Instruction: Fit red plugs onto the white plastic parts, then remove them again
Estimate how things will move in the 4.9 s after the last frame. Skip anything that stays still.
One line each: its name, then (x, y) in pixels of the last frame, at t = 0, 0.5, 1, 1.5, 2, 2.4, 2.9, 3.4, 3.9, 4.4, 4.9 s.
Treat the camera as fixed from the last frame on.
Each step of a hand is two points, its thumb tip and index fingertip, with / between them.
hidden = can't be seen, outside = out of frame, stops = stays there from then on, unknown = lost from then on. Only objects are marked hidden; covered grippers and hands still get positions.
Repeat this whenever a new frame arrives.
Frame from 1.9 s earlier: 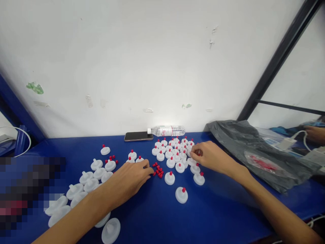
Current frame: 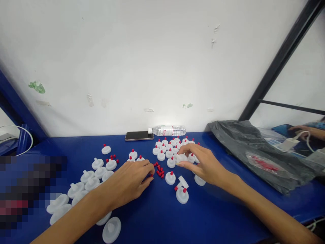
white plastic part with red plug: (182, 182) (182, 182) (178, 175) (178, 171) (179, 167) (183, 165) (183, 162) (181, 167) (182, 161) (181, 165) (181, 158)
small red plug: hidden hidden hidden hidden hidden (135, 194) (148, 187) hidden hidden hidden hidden
left hand: (150, 177)/(151, 180) (149, 191)/(149, 189) (148, 178)/(146, 183) (144, 176)/(142, 180) (131, 182)/(136, 185) (134, 197)/(134, 190) (148, 194)/(150, 183) (147, 187)/(147, 190) stops
right hand: (178, 164)/(180, 156) (174, 178)/(176, 168) (174, 170)/(173, 165) (179, 158)/(177, 159) (177, 157)/(176, 160) (181, 150)/(181, 157) (181, 149)/(180, 153) (175, 161)/(174, 162) (178, 155)/(177, 156) (176, 161)/(174, 161) (181, 151)/(181, 154)

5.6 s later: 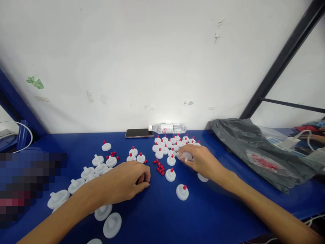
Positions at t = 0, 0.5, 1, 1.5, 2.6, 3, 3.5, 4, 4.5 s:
white plastic part with red plug: (186, 157) (186, 159) (183, 160) (175, 172) (173, 176) (169, 195) (185, 160) (183, 173) hidden
left hand: (148, 183)/(146, 187) (150, 174)/(153, 176) (155, 166)/(160, 165) (162, 170)/(170, 168) (177, 195)/(173, 161) (176, 217)/(171, 206) (151, 153)/(155, 152) (136, 152)/(137, 156) (120, 192)/(119, 181)
right hand: (183, 158)/(180, 158) (180, 166)/(180, 160) (176, 170)/(187, 162) (173, 182)/(177, 178) (179, 182)/(178, 180) (178, 196)/(170, 198) (187, 158)/(187, 159) (186, 171)/(186, 174) (171, 199)/(166, 184)

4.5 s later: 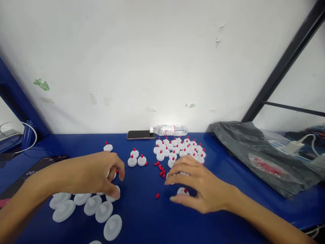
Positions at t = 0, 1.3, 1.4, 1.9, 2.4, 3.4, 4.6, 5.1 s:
white plastic part: (113, 193) (151, 174) (153, 175) (161, 175) (176, 167) (180, 166) (177, 171) hidden
small red plug: (157, 196) (164, 176) (166, 177) (169, 181) (180, 174) hidden hidden hidden
white plastic part: (113, 227) (113, 227) (113, 227) (113, 227) (113, 227) (128, 207) (147, 178) (145, 179)
left hand: (121, 194)/(121, 183) (150, 178)/(156, 171) (151, 179)/(158, 172) (158, 179)/(165, 170) (154, 169)/(163, 162) (135, 203)/(139, 203) (146, 180)/(147, 179) (146, 181)/(148, 178)
right hand: (172, 202)/(167, 187) (167, 182)/(164, 176) (167, 182)/(164, 176) (168, 184)/(168, 165) (176, 179)/(171, 164) (175, 163)/(175, 166) (175, 167)/(174, 167) (171, 184)/(168, 182)

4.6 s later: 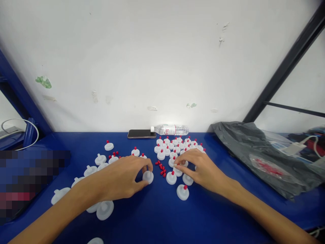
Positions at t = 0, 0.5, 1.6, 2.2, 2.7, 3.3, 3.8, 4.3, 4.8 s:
white plastic part: (148, 177) (146, 177) (147, 178) (154, 174) (162, 179) (169, 180) (187, 161) (189, 149) (194, 156)
small red plug: hidden hidden hidden (167, 177) (169, 182) (175, 196) (190, 171) hidden hidden
white plastic part: (95, 241) (95, 241) (95, 241) (95, 241) (95, 241) (95, 241) (95, 241) (95, 241) (125, 211)
left hand: (148, 179)/(148, 177) (147, 180)/(149, 177) (147, 182)/(148, 179) (155, 180)/(154, 180) (165, 188)/(165, 180) (161, 179)/(175, 178) (146, 164)/(154, 165) (151, 173)/(149, 179) outside/(115, 243)
right hand: (176, 166)/(175, 166) (172, 183)/(169, 181) (170, 181)/(167, 182) (173, 179)/(167, 177) (172, 184)/(169, 185) (174, 206)/(165, 161) (184, 176)/(178, 159) (191, 146)/(184, 150) (191, 144)/(193, 155)

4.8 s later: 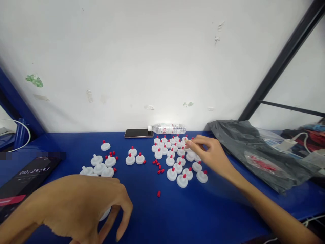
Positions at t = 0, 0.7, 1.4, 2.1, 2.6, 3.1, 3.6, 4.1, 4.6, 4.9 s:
white plastic part: (121, 213) (147, 185) (151, 173) (158, 174) (163, 173) (176, 169) (191, 138) (212, 156) (209, 160) (206, 164)
small red plug: (159, 194) (159, 194) (161, 195) (168, 174) (172, 177) (183, 177) hidden hidden hidden (209, 159)
white plastic part: (104, 212) (104, 212) (104, 212) (104, 212) (104, 212) (104, 212) (104, 212) (125, 189) (138, 174) (150, 171)
left hand: outside (148, 177)/(147, 183) (148, 177)/(151, 175) (155, 178)/(159, 172) (159, 177)/(165, 167) (162, 182)/(168, 170) (142, 165)/(142, 170) unknown
right hand: (187, 143)/(190, 154) (186, 157)/(190, 162) (165, 194)/(160, 197) (169, 177)/(169, 176) (168, 185)/(169, 171) (179, 189)/(168, 159) (193, 138)/(194, 139) (207, 149)/(210, 153) (189, 149)/(188, 149) (167, 184)/(159, 174)

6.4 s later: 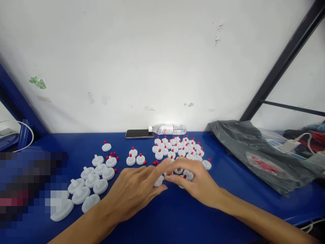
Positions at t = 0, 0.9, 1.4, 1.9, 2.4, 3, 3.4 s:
white plastic part: (158, 180) (190, 138) (209, 140) (204, 153) hidden hidden hidden
white plastic part: (91, 203) (91, 203) (91, 203) (91, 203) (105, 210) (114, 201) (136, 184)
left hand: (164, 183)/(168, 162) (138, 155)/(139, 156) (104, 170)/(99, 177) (86, 185)/(82, 196) (106, 198)/(114, 200) (115, 194)/(129, 187) (132, 186)/(141, 174)
right hand: (167, 178)/(164, 174) (194, 138)/(188, 140) (205, 134)/(205, 136) (206, 143)/(206, 146) (165, 168)/(162, 164) (159, 168)/(158, 170) (155, 185)/(149, 184)

